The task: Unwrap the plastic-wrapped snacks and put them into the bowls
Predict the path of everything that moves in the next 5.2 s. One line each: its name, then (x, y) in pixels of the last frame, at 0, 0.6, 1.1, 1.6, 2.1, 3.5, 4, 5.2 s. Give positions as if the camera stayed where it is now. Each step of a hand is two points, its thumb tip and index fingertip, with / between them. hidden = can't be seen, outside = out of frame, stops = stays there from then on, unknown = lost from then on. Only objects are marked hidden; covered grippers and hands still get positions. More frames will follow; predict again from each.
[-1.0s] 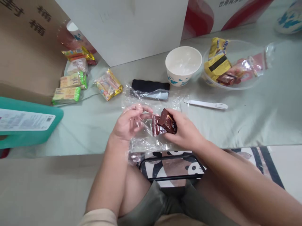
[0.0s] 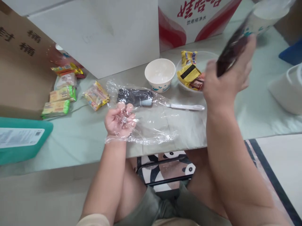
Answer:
brown cocoa snack packets: (234, 49) (201, 68) stops
clear plastic wrap: (139, 116) (136, 120) (143, 121) (149, 115) (149, 118) (157, 125) (156, 116) (159, 117)
left hand: (125, 107)/(119, 115) (111, 113)/(113, 120) (122, 108)/(121, 109) (131, 112)/(132, 108) (119, 114)/(114, 117) (119, 103)/(137, 96) (150, 119)/(152, 114) (150, 115)/(151, 117)
right hand: (204, 64)/(243, 34) (166, 117)/(168, 96) (159, 113)/(162, 111) (171, 107)/(171, 108) (177, 105)/(184, 107) (157, 117)/(160, 119) (167, 111)/(163, 110) (159, 117)/(160, 119)

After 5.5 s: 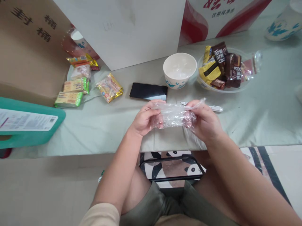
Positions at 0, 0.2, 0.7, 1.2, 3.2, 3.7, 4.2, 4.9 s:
clear plastic wrap: (174, 116) (174, 118) (171, 117) (175, 119) hidden hidden (179, 72) (179, 72)
bunch of yellow snack bars: (110, 87) (110, 87) (110, 87) (110, 87) (110, 87) (137, 97) (173, 109) (166, 98)
clear plastic wrap: (110, 87) (110, 87) (110, 87) (110, 87) (110, 87) (137, 97) (173, 109) (166, 98)
white utility knife: (208, 107) (208, 107) (208, 107) (208, 107) (208, 107) (208, 107) (208, 107) (201, 107)
left hand: (163, 111)/(164, 106) (160, 105)/(161, 112) (162, 115)/(154, 110) (171, 123)/(169, 118) (133, 109)/(128, 120) (141, 111)/(138, 120) (171, 111)/(170, 102) (160, 96)/(167, 90)
right hand: (188, 108)/(187, 109) (199, 97)/(188, 114) (177, 121)/(178, 116) (175, 119)/(179, 110) (116, 74)/(117, 64) unknown

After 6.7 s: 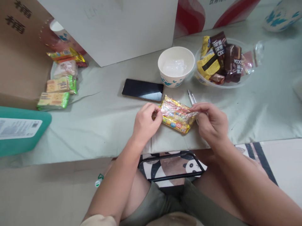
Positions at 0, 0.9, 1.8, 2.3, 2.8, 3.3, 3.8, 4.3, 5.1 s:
bunch of yellow snack bars: (177, 115) (169, 113) (172, 112) (171, 112) (171, 112) (171, 112) (165, 114) (166, 117) (166, 117)
clear plastic wrap: (177, 114) (171, 111) (174, 111) (174, 111) (172, 111) (172, 111) (167, 113) (160, 127) (163, 127)
left hand: (158, 113)/(160, 116) (142, 109)/(139, 104) (154, 114)/(155, 116) (149, 113)/(151, 109) (153, 116)/(153, 106) (158, 122)/(158, 115) (140, 106)/(139, 110) (129, 127)/(137, 131) (144, 104)/(147, 106)
right hand: (198, 112)/(192, 114) (207, 108)/(203, 104) (199, 117)/(196, 121) (196, 113)/(195, 120) (193, 114)/(193, 121) (189, 115)/(188, 122) (197, 110)/(194, 118) (212, 106)/(202, 107) (211, 104)/(207, 104)

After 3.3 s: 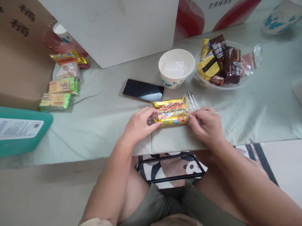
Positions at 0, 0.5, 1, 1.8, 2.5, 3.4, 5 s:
bunch of yellow snack bars: (171, 112) (166, 115) (166, 118) (166, 118) (171, 116) (164, 113) (238, 87)
clear plastic wrap: (173, 112) (168, 113) (161, 128) (164, 128) (164, 122) (155, 121) (152, 132)
left hand: (159, 122)/(158, 116) (141, 107)/(140, 111) (131, 128)/(138, 132) (145, 105)/(148, 107) (149, 102)/(142, 96) (144, 99)/(145, 108) (138, 99)/(134, 105)
right hand: (189, 116)/(189, 122) (198, 111)/(194, 119) (212, 107)/(202, 108) (211, 105)/(207, 105) (166, 136)/(155, 141) (165, 130)/(163, 100) (207, 95)/(214, 75)

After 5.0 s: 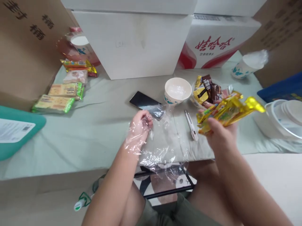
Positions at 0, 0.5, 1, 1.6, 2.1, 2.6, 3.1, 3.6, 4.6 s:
bunch of yellow snack bars: (224, 112) (221, 85) (220, 89) (218, 94) (214, 94) (214, 98) (220, 98) stops
clear plastic wrap: (158, 141) (153, 136) (155, 139) (158, 138) (159, 136) (158, 135) (152, 139) (138, 137) (152, 131)
left hand: (149, 112)/(145, 117) (146, 112)/(142, 118) (149, 113)/(145, 118) (149, 113)/(147, 118) (151, 113)/(148, 118) (149, 113)/(147, 118) (147, 112)/(142, 119) (114, 115)/(109, 121) (141, 156)/(146, 146)
right hand: (205, 115)/(209, 102) (212, 89)/(223, 71) unknown

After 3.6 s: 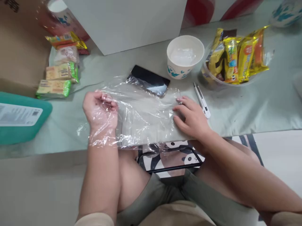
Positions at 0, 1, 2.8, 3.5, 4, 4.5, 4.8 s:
clear plastic wrap: (137, 116) (150, 107) (150, 110) (151, 110) (159, 147) (163, 128) (157, 115)
left hand: (105, 91)/(99, 98) (134, 133)/(141, 123) (118, 109)/(119, 114) (111, 107)/(112, 103) (128, 111)/(131, 111) (144, 120)/(165, 111) (160, 112)/(157, 108)
right hand: (175, 115)/(172, 111) (176, 130)/(171, 131) (190, 99)/(189, 90) (156, 144)/(148, 126) (166, 157)/(165, 161) (173, 106)/(171, 106) (166, 106)/(166, 100)

